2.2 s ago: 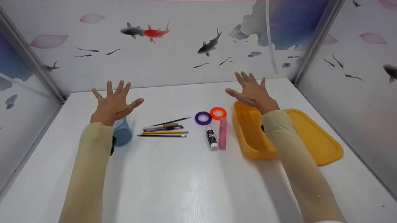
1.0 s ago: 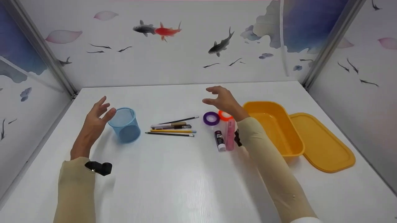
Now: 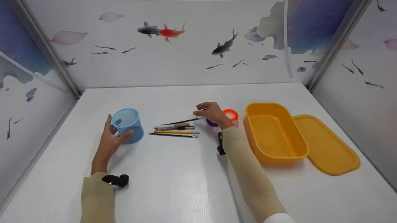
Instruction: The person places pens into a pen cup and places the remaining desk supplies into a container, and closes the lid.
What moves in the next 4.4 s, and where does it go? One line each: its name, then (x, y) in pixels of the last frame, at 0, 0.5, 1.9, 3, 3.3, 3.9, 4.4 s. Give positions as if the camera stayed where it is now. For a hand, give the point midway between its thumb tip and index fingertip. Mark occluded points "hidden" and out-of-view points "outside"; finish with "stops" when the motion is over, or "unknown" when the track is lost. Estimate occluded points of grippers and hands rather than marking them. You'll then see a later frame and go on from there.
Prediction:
black pencil with white eraser: (182, 121) (181, 122) (180, 113) (164, 93) (155, 95) (143, 109) (138, 115)
right hand: (198, 111) (198, 115) (197, 109) (183, 84) (174, 85) (159, 95) (151, 103)

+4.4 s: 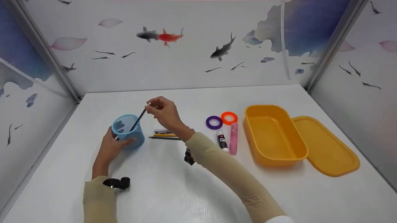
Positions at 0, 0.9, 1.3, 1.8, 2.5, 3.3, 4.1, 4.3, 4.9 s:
white pen with tan cap: (163, 131) (163, 131) (163, 131) (163, 131) (163, 131) (171, 130) (169, 121) (164, 122) (148, 113)
right hand: (151, 107) (149, 116) (161, 113) (176, 114) (184, 124) (186, 128) (178, 111) (174, 109) (160, 101)

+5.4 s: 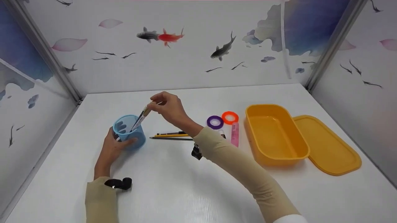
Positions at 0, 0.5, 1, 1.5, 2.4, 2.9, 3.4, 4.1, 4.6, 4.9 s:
white pen with tan cap: (141, 119) (137, 124) (134, 128) stops
clear pen with black cap: (174, 133) (174, 133) (174, 133) (174, 133) (174, 133) (174, 133) (174, 133) (172, 130) (170, 125) (170, 126)
right hand: (154, 104) (147, 112) (143, 119) (143, 122) (169, 121) (184, 118) (190, 125) (191, 131) (190, 126) (190, 125)

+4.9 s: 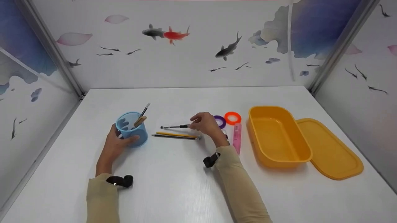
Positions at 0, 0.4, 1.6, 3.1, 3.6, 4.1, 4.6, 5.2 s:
clear pen with black cap: (179, 126) (174, 122) (154, 92) (137, 119) (135, 122) stops
right hand: (193, 124) (188, 115) (172, 79) (145, 108) (144, 114) (150, 105) (170, 106) (183, 120)

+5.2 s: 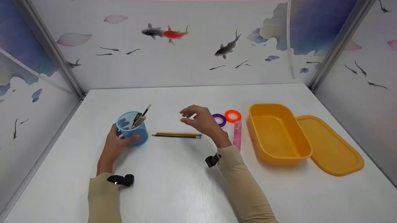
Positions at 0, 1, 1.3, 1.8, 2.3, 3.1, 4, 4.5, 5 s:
black pencil with white eraser: (176, 136) (176, 136) (177, 136) (176, 132) (175, 124) (168, 107) (143, 111) (139, 117) (137, 121)
right hand: (184, 119) (199, 137) (200, 139) (198, 127) (196, 114) (190, 90) (156, 93) (149, 103) (144, 112)

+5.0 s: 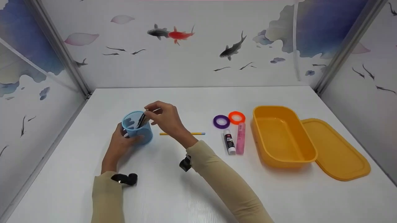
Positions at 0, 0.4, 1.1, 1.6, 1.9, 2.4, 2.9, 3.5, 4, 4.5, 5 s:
yellow pencil with blue eraser: (192, 133) (192, 133) (192, 133) (192, 133) (192, 133) (192, 133) (187, 136) (186, 134) (186, 127) (184, 119) (184, 105)
right hand: (149, 112) (151, 113) (173, 117) (188, 125) (192, 128) (198, 133) (200, 135) (200, 133) (195, 123) (193, 108) (192, 94)

